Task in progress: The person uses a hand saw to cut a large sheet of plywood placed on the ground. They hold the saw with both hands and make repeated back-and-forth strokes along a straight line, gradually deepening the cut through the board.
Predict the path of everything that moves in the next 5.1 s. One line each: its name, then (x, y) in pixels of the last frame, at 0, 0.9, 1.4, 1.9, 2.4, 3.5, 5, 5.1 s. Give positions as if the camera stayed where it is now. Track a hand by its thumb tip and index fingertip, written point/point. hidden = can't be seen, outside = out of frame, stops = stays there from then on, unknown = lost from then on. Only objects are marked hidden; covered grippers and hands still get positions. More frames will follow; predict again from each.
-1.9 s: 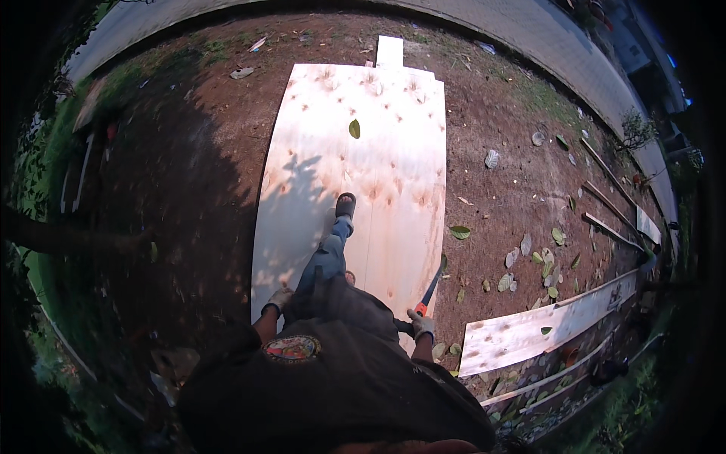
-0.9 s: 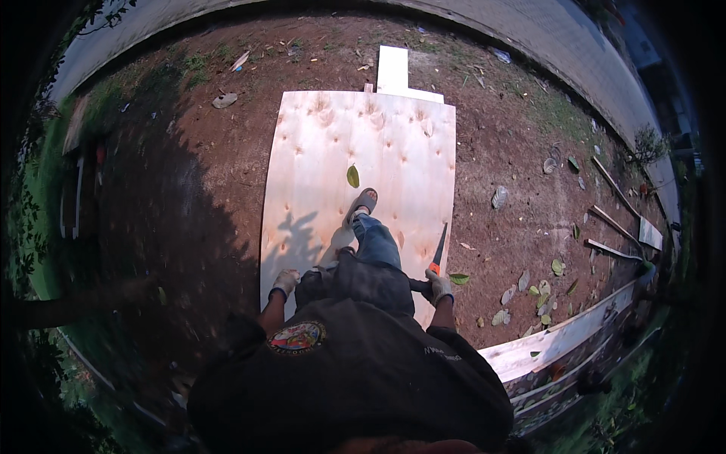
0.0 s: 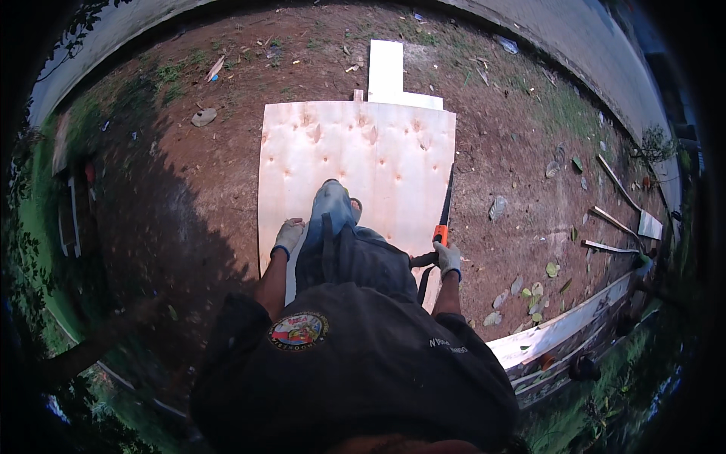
hand saw with orange handle: (442, 225) (406, 192) (392, 185) (411, 218) (402, 210) (376, 166) (376, 147) (377, 148)
left hand: (302, 224)/(300, 218) (297, 175)/(298, 177) (293, 189)/(295, 190) (313, 198)/(310, 196) (293, 213)/(293, 210) (263, 198)/(262, 195) (370, 96)/(368, 96) (371, 96)/(368, 97)
right hand: (435, 243)/(437, 244) (403, 214)/(413, 207) (395, 197)/(404, 192) (402, 223)/(408, 224) (399, 213)/(403, 211) (374, 184)/(386, 178) (374, 165)/(382, 154) (374, 166)/(382, 156)

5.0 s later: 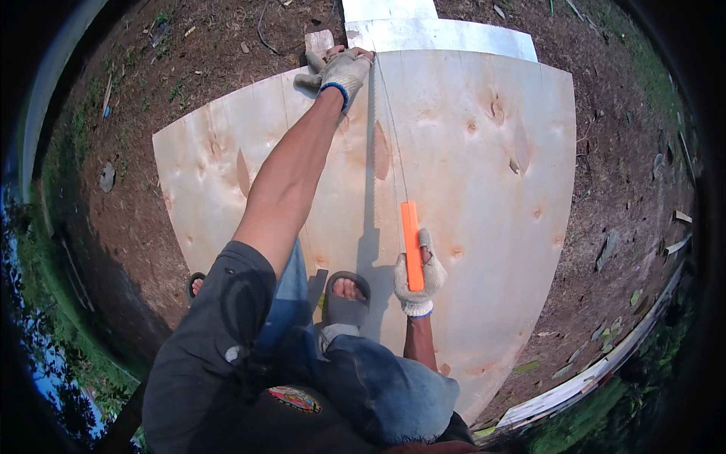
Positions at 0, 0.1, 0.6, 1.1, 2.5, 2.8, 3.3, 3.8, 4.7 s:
hand saw with orange handle: (408, 203) (410, 204) (407, 207) (410, 208) (415, 194) (411, 176) (413, 176) (408, 144) (408, 137)
right hand: (406, 254)/(427, 227) (405, 256)/(425, 228) (403, 260)/(420, 233) (409, 258)/(423, 231) (413, 242)/(426, 215) (412, 226)/(426, 195) (413, 224)/(427, 195) (412, 202)/(425, 173) (408, 196)/(423, 166)

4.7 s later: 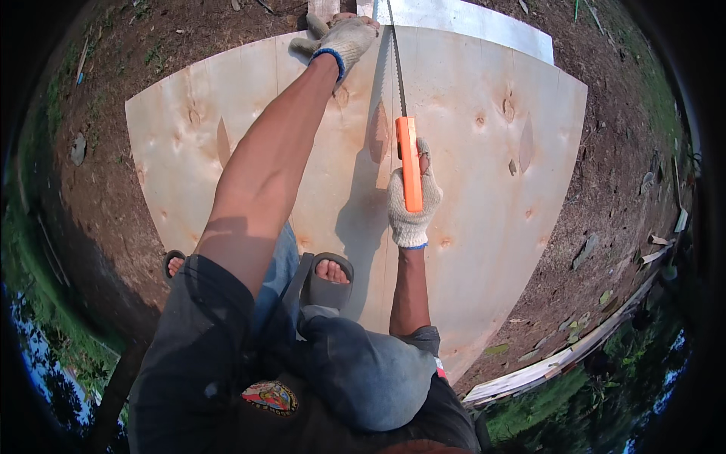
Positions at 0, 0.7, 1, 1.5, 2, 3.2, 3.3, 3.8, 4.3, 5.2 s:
hand saw with orange handle: (405, 118) (401, 137) (404, 184) (403, 151) (406, 166) (402, 200) (406, 191) (402, 157) (407, 214) (400, 177)
left hand: (375, 24)/(372, 25) (373, 29)/(372, 29) (362, 56)/(356, 21) (331, 138)/(312, 88) (319, 178)/(302, 106) unknown
right hand: (399, 181)/(418, 151) (398, 194)/(415, 164) (400, 223)/(420, 195) (400, 213)/(421, 182) (401, 223)/(420, 191) (395, 241)/(416, 215) (397, 240)/(418, 214) (393, 221)/(410, 189) (401, 252)/(420, 225) (396, 236)/(414, 207)

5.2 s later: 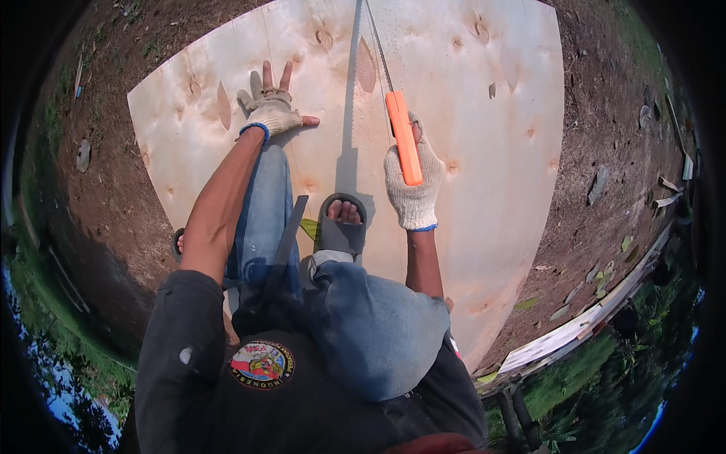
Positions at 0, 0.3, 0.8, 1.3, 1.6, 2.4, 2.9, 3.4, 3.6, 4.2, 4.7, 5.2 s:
hand saw with orange handle: (394, 94) (397, 77) (407, 130) (402, 91) (405, 105) (392, 82) (403, 109) (408, 131) (403, 100) (408, 107) (397, 93) (412, 141)
right hand: (401, 154)/(413, 121) (404, 143)/(414, 109) (410, 175)/(422, 144) (404, 154)/(416, 124) (405, 160)/(418, 128) (405, 148)/(417, 118) (407, 161)/(417, 131) (411, 174)/(425, 144) (405, 157)/(416, 125) (411, 166)/(424, 134) (405, 154)/(414, 122) (414, 183)/(425, 153)

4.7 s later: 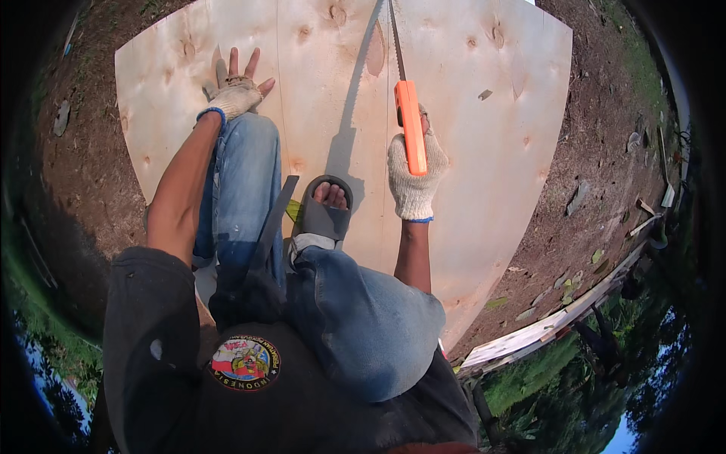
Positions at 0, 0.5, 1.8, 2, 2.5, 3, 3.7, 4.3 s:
hand saw with orange handle: (404, 83) (411, 133) (409, 105) (399, 131) (402, 106) (408, 137) (397, 126) (426, 106)
left hand: (270, 85)/(256, 53) (274, 86)/(261, 54) (443, 137)/(421, 139) (438, 160)/(418, 159) (430, 143)/(416, 138) (434, 172)/(422, 167) (432, 147)/(404, 150) (474, 137)/(439, 128)
right hand: (402, 144)/(416, 114) (408, 175)/(423, 147) (391, 164)/(399, 157) (388, 185)/(397, 176) (386, 170)/(395, 161) (392, 197)/(401, 187) (374, 185)/(389, 165) (411, 161)/(419, 150)

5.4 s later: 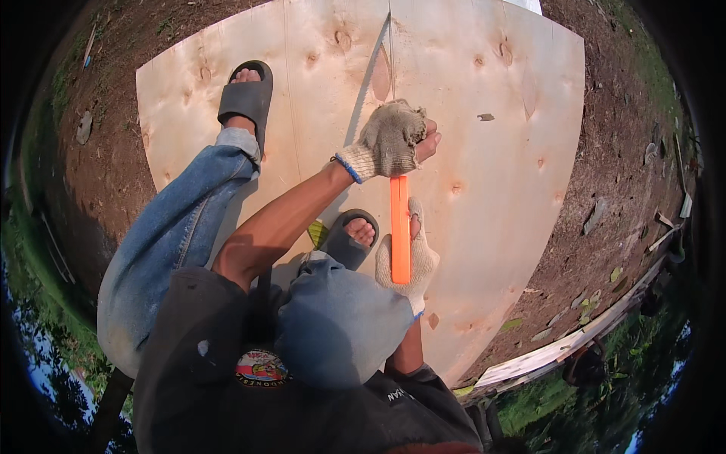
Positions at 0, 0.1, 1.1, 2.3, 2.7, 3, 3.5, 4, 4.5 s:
hand saw with orange handle: (397, 170) (396, 129) (419, 141) (411, 182) (410, 170) (405, 186) (405, 144) (404, 170) (388, 180)
left hand: (440, 126)/(414, 131) (436, 105)/(412, 117) (460, 108)/(431, 118) (450, 133)/(423, 144) (446, 126)/(418, 138) (445, 136)/(419, 148) (445, 115)/(422, 129) (441, 127)/(417, 140) (414, 141)/(391, 148)
right hand: (389, 230)/(416, 199) (388, 207)/(408, 165) (408, 216)/(435, 186) (407, 233)/(430, 201) (402, 224)/(426, 192) (399, 235)/(423, 203) (402, 216)/(421, 183) (391, 222)/(416, 192) (378, 240)/(393, 216)

